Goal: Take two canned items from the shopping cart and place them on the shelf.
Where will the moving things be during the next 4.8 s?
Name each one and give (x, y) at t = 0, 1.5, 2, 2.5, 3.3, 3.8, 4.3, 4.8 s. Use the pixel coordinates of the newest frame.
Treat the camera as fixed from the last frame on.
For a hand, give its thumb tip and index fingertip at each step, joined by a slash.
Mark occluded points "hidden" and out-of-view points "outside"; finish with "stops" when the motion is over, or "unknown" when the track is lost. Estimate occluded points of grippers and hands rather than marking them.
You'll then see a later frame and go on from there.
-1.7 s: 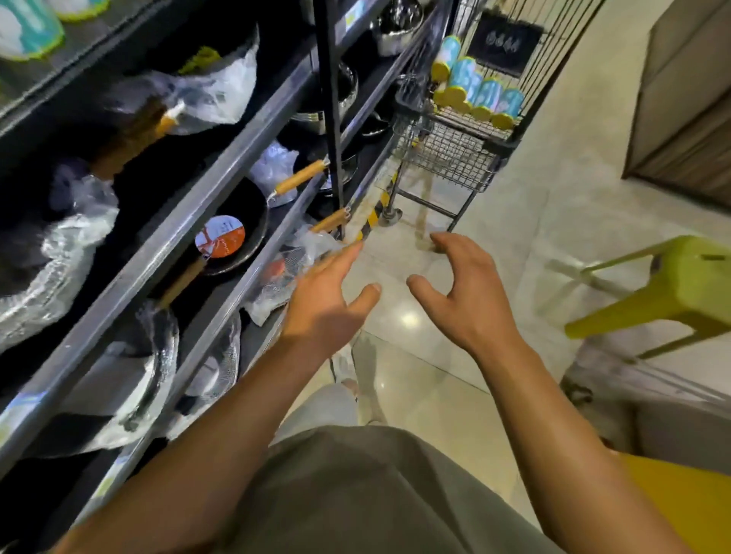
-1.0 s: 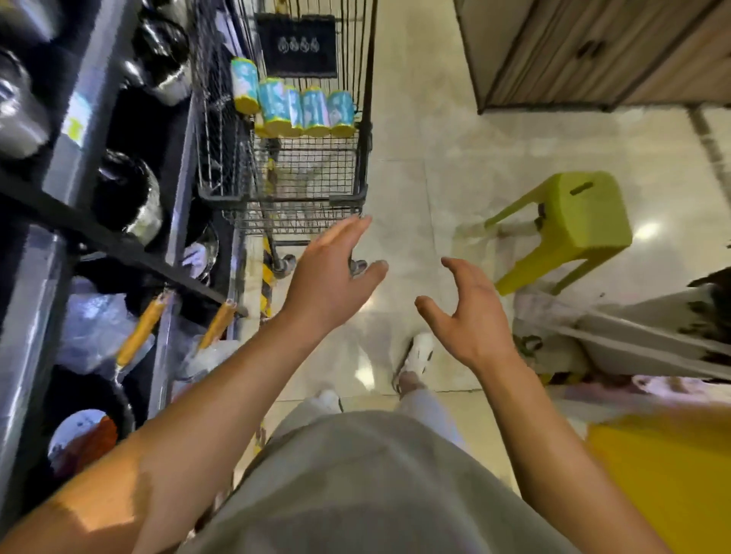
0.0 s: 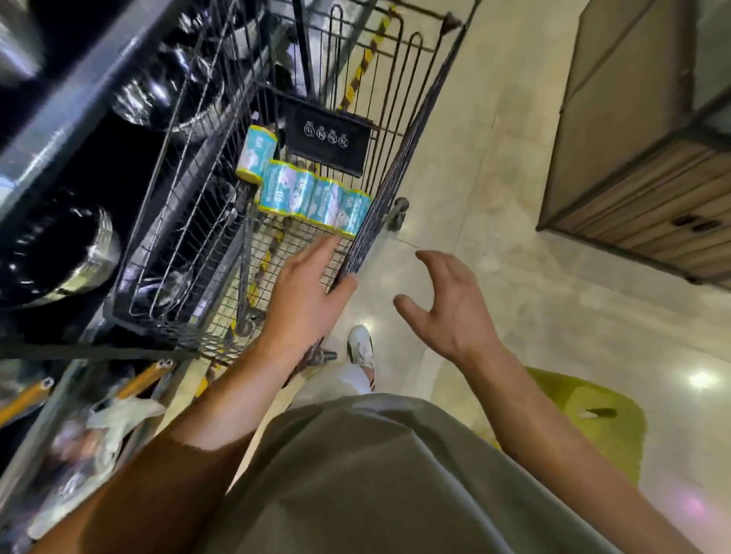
teal roll with yellow ends: (278, 187) (282, 184) (283, 199) (254, 230) (259, 162) (300, 161) (315, 266) (295, 543)
teal roll with yellow ends: (257, 154) (257, 154) (257, 154) (253, 151) (289, 121) (358, 108) (362, 149) (328, 481)
left hand: (353, 273)/(338, 233) (284, 181)/(259, 177) (288, 199)/(268, 200) (257, 209)/(242, 219) (261, 126)/(253, 152) (367, 147)/(306, 157) (328, 245)/(256, 263) outside
right hand: (399, 298)/(421, 258) (291, 145)/(297, 136) (273, 167)/(287, 168) (235, 145)/(262, 164) (282, 117)/(285, 127) (362, 116)/(338, 122) (366, 170)/(330, 150) (340, 511)/(276, 474)

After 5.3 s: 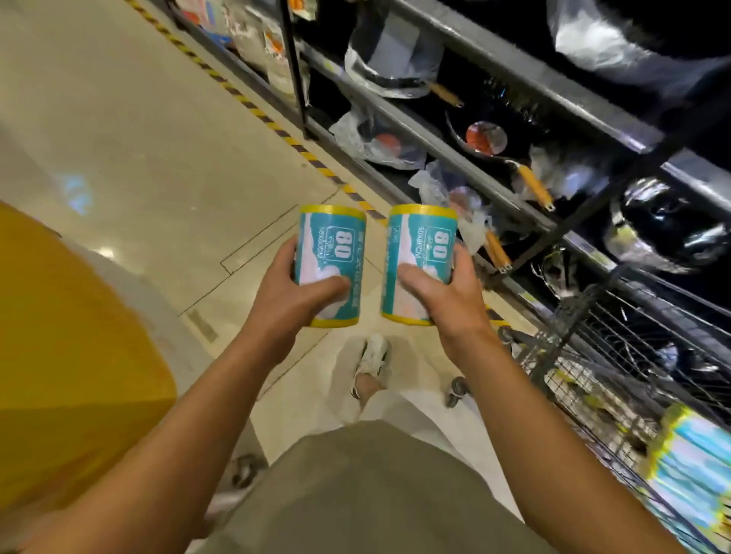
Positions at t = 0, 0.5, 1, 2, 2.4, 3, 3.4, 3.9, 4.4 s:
teal roll with yellow ends: (330, 265) (269, 120) outside outside outside outside outside outside outside
teal roll with yellow ends: (419, 264) (344, 87) outside outside outside outside outside outside outside
left hand: (347, 286)/(323, 240) (284, 110)/(262, 101) outside outside outside outside outside outside outside
right hand: (396, 269)/(425, 241) (328, 96)/(344, 78) outside outside outside outside outside outside outside

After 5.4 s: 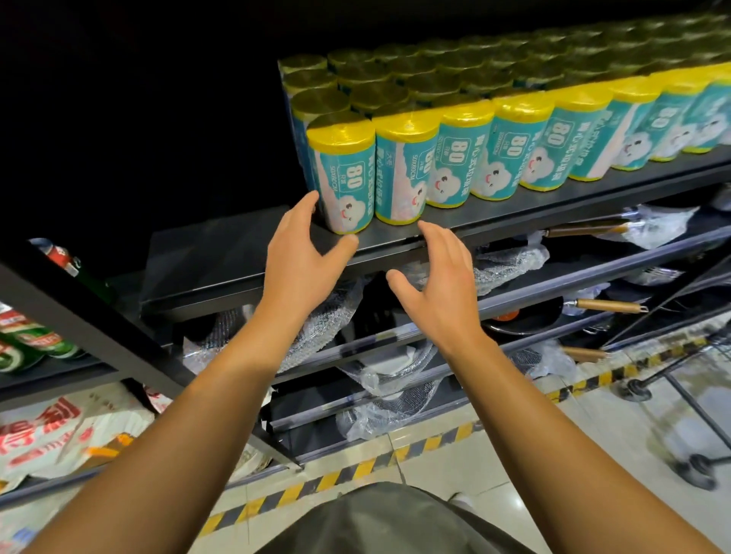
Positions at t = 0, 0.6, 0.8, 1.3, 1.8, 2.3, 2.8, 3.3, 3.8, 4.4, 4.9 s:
left hand: (350, 235)/(313, 191) (567, 388)/(550, 338) (728, 460)/(693, 398) outside outside outside outside outside outside outside outside
right hand: (393, 268)/(422, 223) (616, 405)/(624, 363) outside outside outside outside outside outside outside outside outside

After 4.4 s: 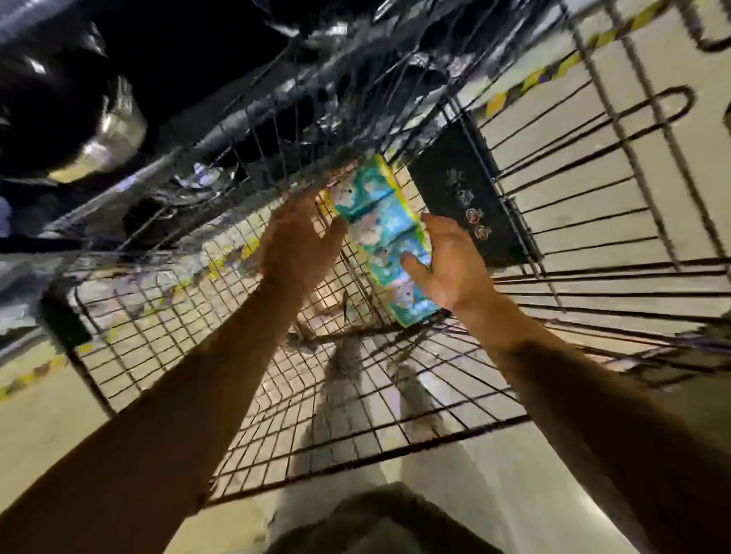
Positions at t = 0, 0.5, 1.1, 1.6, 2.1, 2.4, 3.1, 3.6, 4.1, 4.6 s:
teal roll with yellow ends: (360, 188) (370, 184) (303, 224) (300, 227) (196, 372) outside hidden outside outside outside
teal roll with yellow ends: (382, 223) (382, 223) (353, 194) (349, 204) (365, 268) outside outside outside outside outside
left hand: (342, 215)/(316, 191) (367, 212)/(348, 172) (320, 228)/(296, 228) (314, 228)/(301, 231) (216, 415)/(196, 340) outside unknown
right hand: (401, 253)/(411, 238) (376, 238)/(403, 227) (346, 215)/(369, 181) (327, 224)/(366, 205) (307, 402)/(385, 289) outside unknown

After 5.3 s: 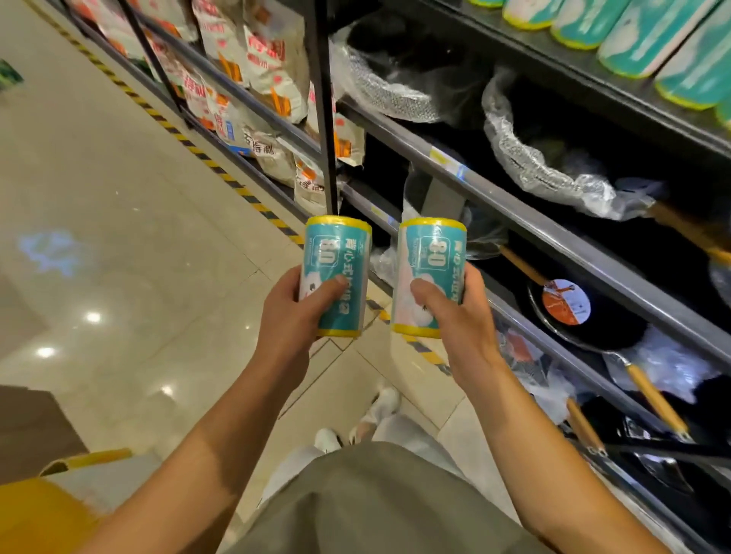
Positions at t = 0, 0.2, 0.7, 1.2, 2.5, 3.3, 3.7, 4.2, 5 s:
teal roll with yellow ends: (336, 275) (316, 209) (326, 78) outside outside outside outside outside outside
teal roll with yellow ends: (428, 276) (401, 206) (393, 86) outside outside outside outside outside outside
left hand: (338, 278)/(330, 266) (320, 216)/(314, 209) (330, 95)/(326, 90) outside outside outside outside outside outside
right hand: (416, 284)/(436, 260) (391, 218)/(411, 197) (381, 103)/(408, 87) outside outside outside outside outside outside

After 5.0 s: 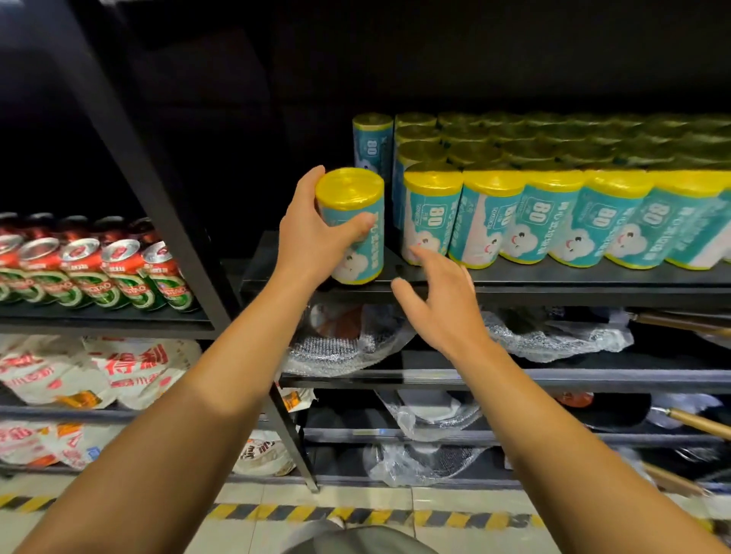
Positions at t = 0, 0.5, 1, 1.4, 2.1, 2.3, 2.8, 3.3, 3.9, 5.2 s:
teal roll with yellow ends: (352, 226) (361, 188) (368, 169) (367, 165) (390, 190) (390, 190) hidden hidden hidden hidden
left hand: (371, 217)/(322, 170) (377, 183)/(336, 145) (384, 157)/(349, 134) (378, 181)/(343, 167) (526, 446)/(515, 389) (654, 537)/(634, 461) outside outside outside unknown
right hand: (396, 278)/(409, 246) (406, 295)/(415, 275) (407, 292)/(414, 274) (406, 293)/(412, 275) (568, 472)/(603, 426) outside outside outside unknown

